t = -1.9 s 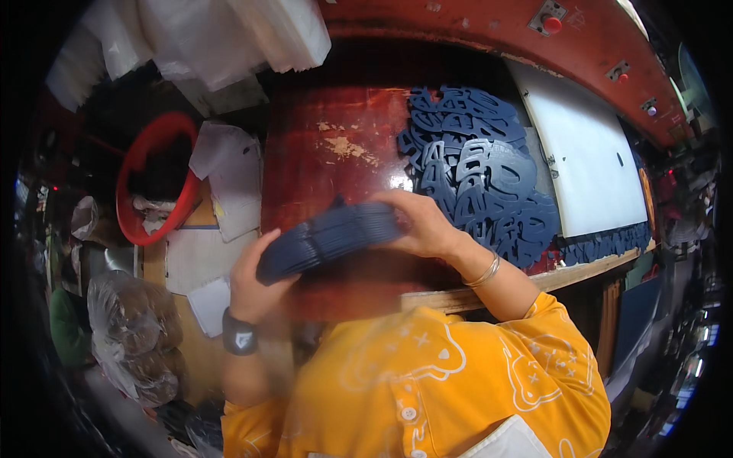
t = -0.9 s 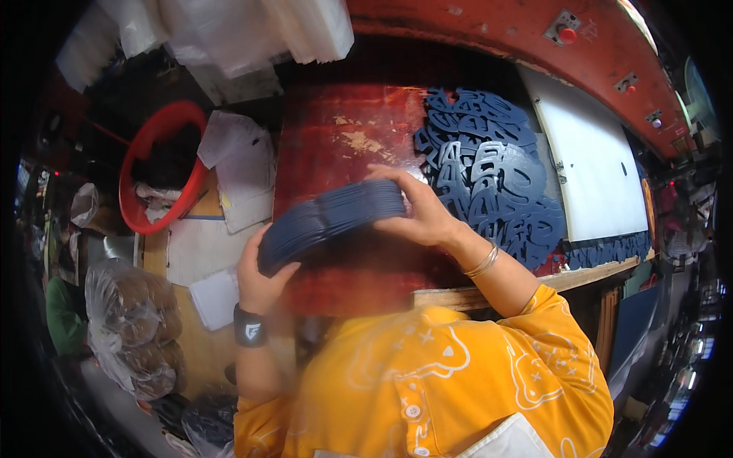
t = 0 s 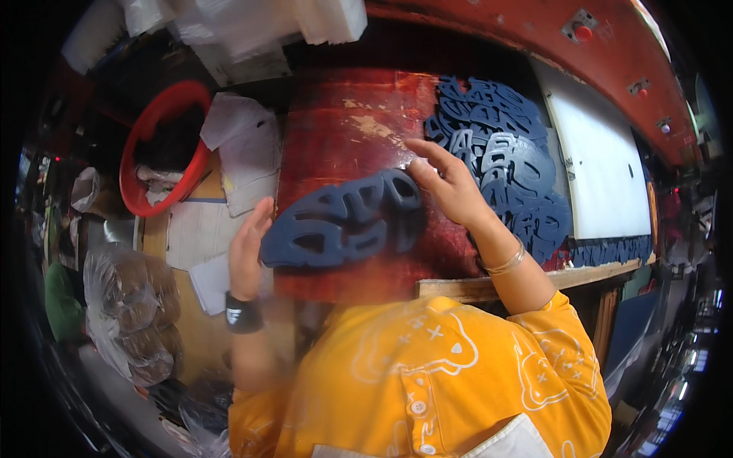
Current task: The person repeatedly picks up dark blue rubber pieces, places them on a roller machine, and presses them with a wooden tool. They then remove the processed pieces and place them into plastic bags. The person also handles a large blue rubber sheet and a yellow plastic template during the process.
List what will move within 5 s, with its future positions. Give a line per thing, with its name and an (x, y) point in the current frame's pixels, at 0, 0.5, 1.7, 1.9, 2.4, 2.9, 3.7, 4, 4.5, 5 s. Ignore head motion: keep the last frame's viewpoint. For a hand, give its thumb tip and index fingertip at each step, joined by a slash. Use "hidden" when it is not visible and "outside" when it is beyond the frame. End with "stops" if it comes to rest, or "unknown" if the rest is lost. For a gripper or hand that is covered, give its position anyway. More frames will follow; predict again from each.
clear plastic bag: hidden hidden (164, 3) (191, 305) outside outside (318, 441) (309, 436) (239, 429) (227, 408)
grey-brown rubber soles: hidden hidden hidden (247, 376) (247, 376) (249, 356) (191, 365) (105, 345) (110, 350) (110, 350)
left hand: (251, 222)/(268, 204) (279, 213)/(286, 193) (186, 67)/(179, 72) (337, 299)/(310, 298) outside outside (322, 449)/(320, 456) (314, 449)/(306, 451) (249, 444)/(234, 446) (226, 424)/(217, 419)
right hand: (410, 162)/(409, 142) (386, 211)/(392, 154) (395, 127)/(376, 88) (193, 265)/(162, 233) (315, 432)/(301, 430) (272, 366)/(235, 344) (165, 363)/(174, 366) (113, 358)/(93, 348) (202, 412)/(183, 427) (191, 408)/(201, 386)

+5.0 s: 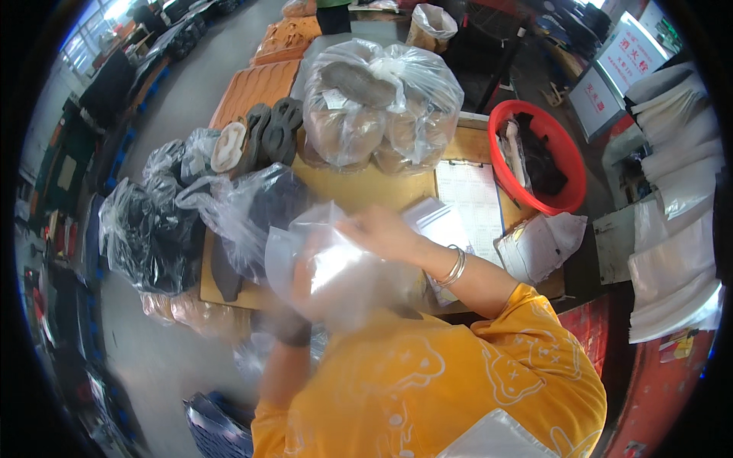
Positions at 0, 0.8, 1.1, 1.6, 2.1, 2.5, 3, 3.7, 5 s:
clear plastic bag: (332, 266) (293, 239) (307, 259) (311, 276) (325, 273) (328, 246) (387, 281) (414, 272) (373, 256)
left hand: (300, 256)/(294, 235) (282, 237)/(273, 217) (281, 243)/(261, 208) (285, 236)/(264, 208) (338, 268)/(341, 263) (275, 271)/(285, 260) (332, 249)/(292, 198) (258, 182)/(260, 151) (300, 236)/(308, 225)
right hand: (336, 226)/(358, 235) (346, 172)/(341, 156) (373, 176)/(372, 136) (334, 223)/(334, 213) (343, 272)/(353, 263) (387, 199)/(384, 203) (404, 139)/(401, 149) (518, 133)/(513, 116) (378, 271)/(375, 266)

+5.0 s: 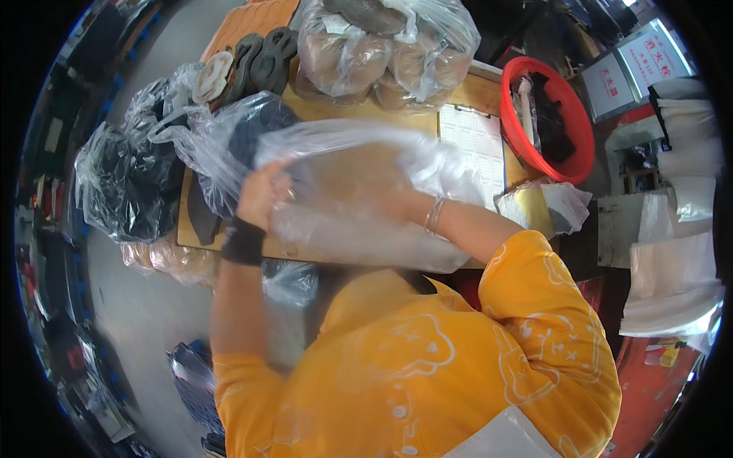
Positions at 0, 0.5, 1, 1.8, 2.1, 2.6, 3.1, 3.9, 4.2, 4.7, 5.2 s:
stack of dark blue rubber sole pieces: (535, 331) (535, 331) (535, 331) (535, 331) (535, 331) (535, 331) (535, 331) (535, 335) (529, 330) (442, 252) (344, 202)
clear plastic bag: (366, 195) (358, 193) (355, 209) (359, 211) (352, 201) (371, 189) (527, 277) (527, 277) (527, 277) (338, 214) (353, 213)
left hand: (284, 170)/(294, 158) (325, 243)/(324, 239) (328, 216)/(332, 210) (314, 263)/(313, 254) (328, 250)/(323, 240) (332, 218)/(327, 213) (526, 266)/(527, 248) (512, 323)/(537, 310) (512, 331)/(541, 314) (357, 267)/(348, 227) (362, 280)/(376, 267)
right hand: (368, 213)/(366, 208) (371, 208)/(368, 208) (391, 214)/(387, 212) (370, 193)/(368, 189) (369, 200)/(357, 186) (351, 205)/(335, 192) (550, 352)/(567, 332) (518, 362)/(558, 341) (516, 357)/(548, 326) (461, 255)/(451, 230) (339, 180)/(336, 195)

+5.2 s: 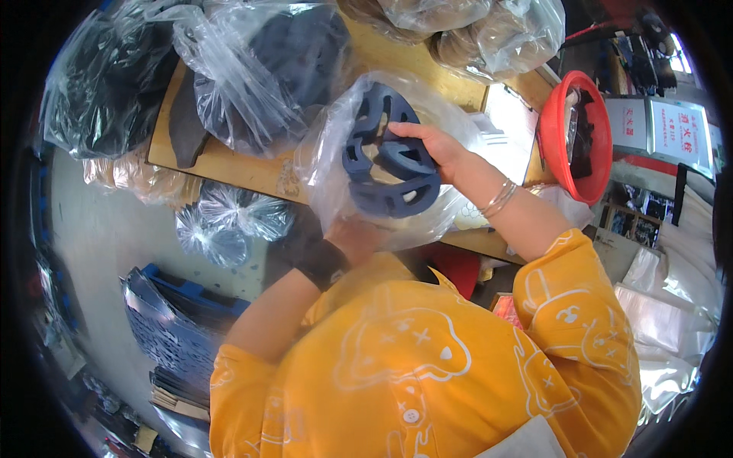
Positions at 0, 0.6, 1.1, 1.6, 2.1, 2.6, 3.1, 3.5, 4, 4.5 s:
stack of dark blue rubber sole pieces: (387, 155) (372, 163) (359, 148) hidden hidden hidden hidden hidden hidden hidden
clear plastic bag: (384, 166) (404, 173) (401, 154) stops
bunch of dark blue rubber sole pieces: (482, 410) (482, 410) (482, 410) (482, 410) (455, 403) (449, 403) (442, 408) (541, 418) (507, 381) (497, 383)
pile of dark blue rubber sole pieces: (514, 392) (514, 392) (514, 392) (514, 392) (514, 392) (514, 392) (514, 392) (514, 392) (514, 392) (488, 384)
left hand: (372, 243)/(388, 231) (341, 143)/(333, 116) (313, 76)/(321, 59) (560, 312)/(576, 304) (481, 405)/(490, 414) (517, 440)/(521, 442) (448, 420)/(452, 419) (573, 426)/(570, 424) (522, 403)/(521, 399) (516, 398)/(512, 393)
right hand: (390, 128)/(378, 143) (373, 154)/(365, 147) (349, 156)/(357, 156) (500, 384)/(515, 381) (443, 416)/(457, 418) (440, 423)/(458, 419) (423, 449)/(429, 450) (420, 439)/(425, 440) (420, 438)/(424, 438) (471, 423)/(479, 429)

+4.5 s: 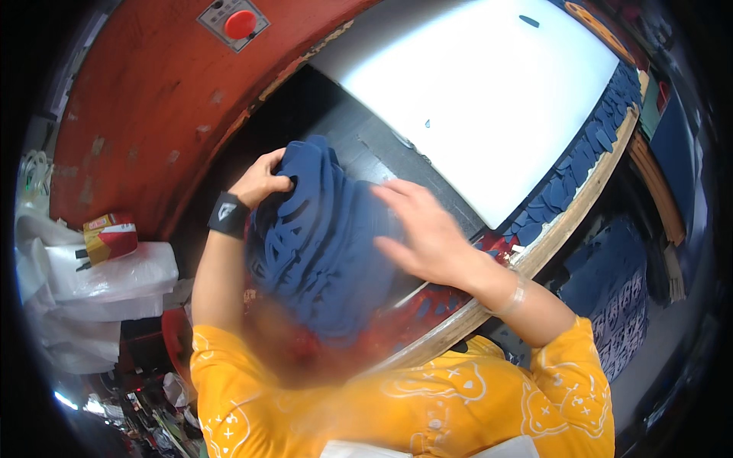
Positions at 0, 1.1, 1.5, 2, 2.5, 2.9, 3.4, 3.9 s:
bunch of dark blue rubber sole pieces: (321, 235) (228, 388) (247, 377) (271, 355) (267, 358) (258, 338) (274, 380) (274, 385)
pile of dark blue rubber sole pieces: (332, 263) (228, 408) (251, 395) (277, 366) (270, 358) (227, 385) hidden hidden
left hand: (293, 185)/(306, 161) (229, 403)/(195, 390) (238, 386)/(207, 366) (233, 367)/(232, 333) (250, 363)/(254, 358) (237, 358)/(234, 343) (246, 408)/(236, 374) (261, 387)/(252, 363)
right hand: (385, 245)/(383, 196) (242, 394)/(189, 363) (250, 384)/(197, 367) (258, 359)/(220, 358) (250, 383)/(216, 352) (208, 428)/(148, 363) (260, 382)/(227, 368) (266, 394)/(235, 384)

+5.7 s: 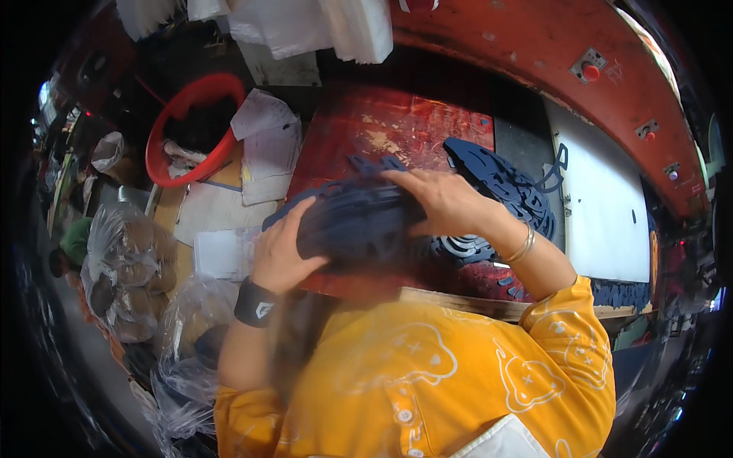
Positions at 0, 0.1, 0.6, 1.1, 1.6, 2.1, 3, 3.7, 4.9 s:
bunch of dark blue rubber sole pieces: (355, 218) (360, 217) (362, 237) (356, 232) (344, 218) (327, 223) (334, 210) (340, 226) (358, 226)
left hand: (326, 245)/(316, 191) (326, 255)/(319, 202) (319, 265)/(315, 232) (323, 273)/(295, 210) (329, 256)/(305, 197) (320, 249)/(299, 193) (307, 198)/(310, 196) (337, 250)/(335, 213) (332, 271)/(313, 209)
right hand: (406, 220)/(380, 170) (425, 224)/(398, 169) (416, 248)/(390, 176) (405, 260)/(399, 178) (375, 273)/(363, 222) (367, 251)/(350, 234) (330, 260)/(316, 244) (372, 255)/(346, 212) (393, 253)/(387, 171)

